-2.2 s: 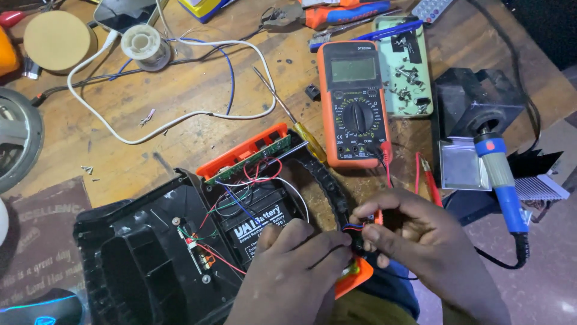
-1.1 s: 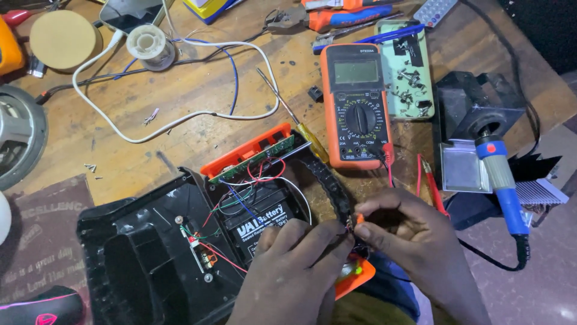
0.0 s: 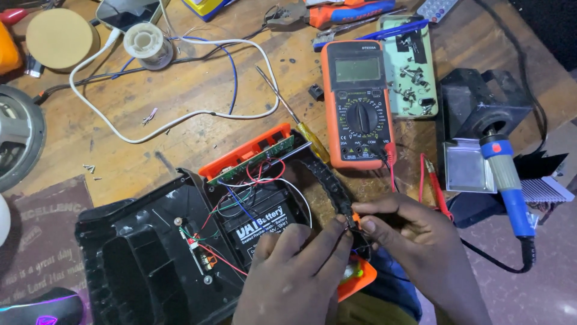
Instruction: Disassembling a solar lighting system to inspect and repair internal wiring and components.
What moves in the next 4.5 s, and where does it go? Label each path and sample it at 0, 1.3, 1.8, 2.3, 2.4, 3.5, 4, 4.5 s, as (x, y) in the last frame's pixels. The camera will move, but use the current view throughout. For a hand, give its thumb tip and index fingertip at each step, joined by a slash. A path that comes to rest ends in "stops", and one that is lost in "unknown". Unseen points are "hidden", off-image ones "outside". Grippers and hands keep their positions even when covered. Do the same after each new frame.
left hand: (342, 266)/(349, 233) (338, 266)/(351, 228) (300, 261)/(322, 233) (307, 274)/(313, 251) (308, 276)/(312, 253) (304, 278)/(295, 282) (270, 271)/(288, 241) (269, 248)/(286, 191)
right hand: (365, 223)/(356, 209) (368, 223)/(359, 219) (378, 249)/(370, 240) (378, 265)/(344, 252) (383, 270)/(342, 251) (339, 262)/(319, 251) (299, 228)/(281, 214) (314, 234)/(294, 210)

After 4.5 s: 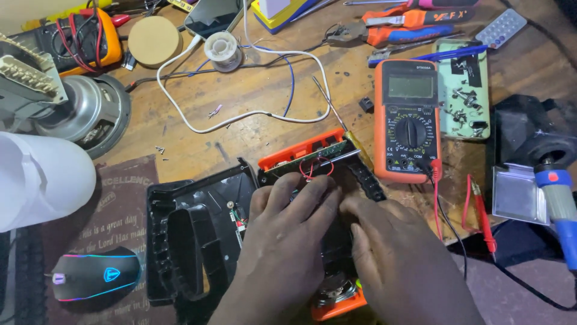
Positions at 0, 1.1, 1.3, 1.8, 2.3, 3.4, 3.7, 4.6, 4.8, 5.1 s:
left hand: (314, 239)/(338, 189) (315, 250)/(343, 209) (315, 248)/(343, 207) (369, 264)/(394, 229) (382, 271)/(393, 231) (379, 256)/(392, 237) (380, 258)/(395, 234) (367, 259)/(379, 254) (362, 274)/(371, 259) (355, 275)/(364, 253)
right hand: (358, 232)/(341, 207) (401, 234)/(395, 230) (400, 234)/(391, 225) (403, 233)/(397, 219) (404, 237)/(395, 217) (403, 239)/(396, 220) (401, 237)/(394, 213) (447, 264)/(418, 250) (417, 274)/(385, 247) (412, 274)/(372, 253)

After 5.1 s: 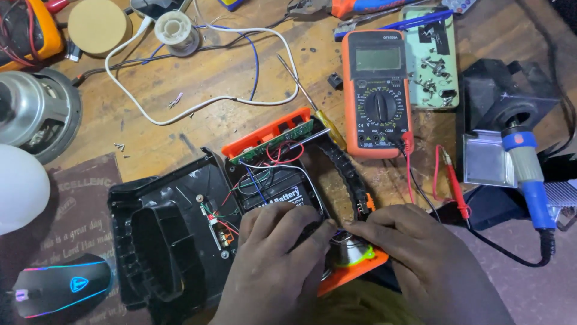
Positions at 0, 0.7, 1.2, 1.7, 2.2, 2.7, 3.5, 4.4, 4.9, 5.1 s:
left hand: (327, 251)/(335, 229) (334, 259)/(332, 246) (328, 253)/(331, 239) (324, 237)/(345, 225) (335, 246)/(336, 239) (319, 258)/(321, 250) (288, 204)/(309, 174) (284, 207)/(303, 183) (259, 195)/(275, 171) (264, 207)/(276, 162)
right hand: (386, 244)/(345, 228) (398, 260)/(351, 224) (395, 252)/(357, 228) (390, 246)/(354, 247) (395, 243)/(357, 236) (407, 262)/(357, 233) (399, 241)/(356, 222) (340, 205)/(320, 192) (335, 203)/(301, 170) (330, 200)/(301, 167)

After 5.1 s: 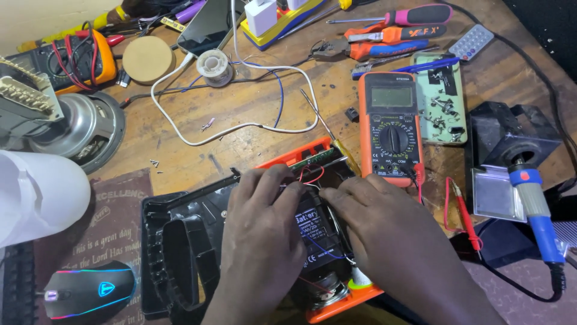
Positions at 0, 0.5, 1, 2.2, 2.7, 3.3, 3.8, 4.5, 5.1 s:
black plastic housing cover with handle: (198, 250) (198, 250) (198, 250) (208, 260) (242, 237) (294, 209) (314, 218) (320, 218) (316, 215)
left hand: (288, 226)/(301, 186) (297, 228)/(306, 179) (290, 232)/(306, 194) (155, 271)/(142, 224) (195, 293)/(203, 197) (360, 273)/(365, 226) (248, 210)/(226, 164) (248, 201)/(231, 158) (255, 204)/(231, 158)
right hand: (348, 223)/(322, 192) (338, 215)/(313, 188) (362, 233)/(325, 209) outside/(272, 304) outside/(294, 264) (383, 273)/(375, 202) (390, 244)/(375, 198) (386, 235)/(369, 192) (399, 239)/(386, 202)

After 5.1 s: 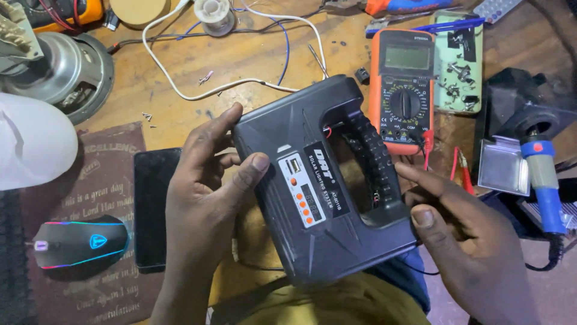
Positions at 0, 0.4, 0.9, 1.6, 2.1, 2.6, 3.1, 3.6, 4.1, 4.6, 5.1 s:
black plastic housing cover with handle: (323, 181) (324, 185) (327, 187) (325, 186) (330, 185) (326, 189) (327, 186) (343, 190) (344, 193) (335, 193) (334, 190)
black and orange solar light base with battery: (332, 190) (332, 190) (332, 190) (333, 194) (337, 191) (331, 196) (332, 193) (349, 196) (351, 200) (342, 199) (338, 197)
left hand: (263, 161)/(237, 110) (270, 163)/(248, 117) (272, 165)/(255, 119) (295, 163)/(262, 117) (294, 155)/(268, 115) (311, 130)/(294, 102) (311, 123)/(296, 93) (357, 117)/(336, 106) (355, 117)/(333, 114) (321, 116)/(313, 92) (277, 175)/(249, 124)
right hand: (414, 205)/(400, 169) (409, 211)/(397, 178) (406, 207)/(388, 175) (363, 199)/(371, 141) (383, 179)/(374, 142) (378, 186)/(365, 144) (384, 174)/(363, 137) (376, 183)/(382, 147) stops

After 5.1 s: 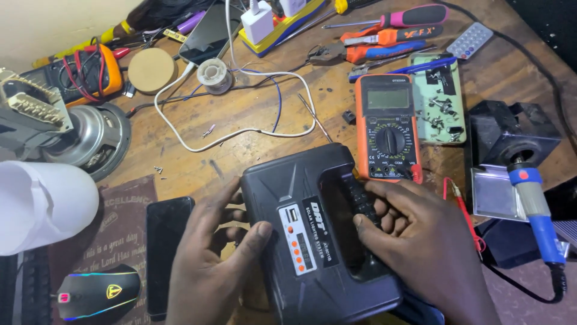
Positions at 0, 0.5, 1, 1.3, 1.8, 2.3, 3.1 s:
black plastic housing cover with handle: (320, 235) (295, 241) (295, 242) (293, 240) (292, 243) (291, 243) (311, 244)
black and orange solar light base with battery: (327, 240) (322, 241) (320, 235) (317, 233) (317, 236) (317, 236) (320, 246)
left hand: (265, 226)/(240, 178) (236, 216)/(241, 185) (220, 214)/(240, 184) (217, 215)/(239, 185) (213, 215)/(233, 185) (223, 209)/(238, 179) (237, 212)/(236, 182)
right hand: (361, 221)/(363, 186) (344, 212)/(341, 189) (331, 195)/(328, 183) (326, 190)/(322, 177) (321, 189)/(318, 180) (329, 190)/(319, 171) (367, 224)/(364, 191)

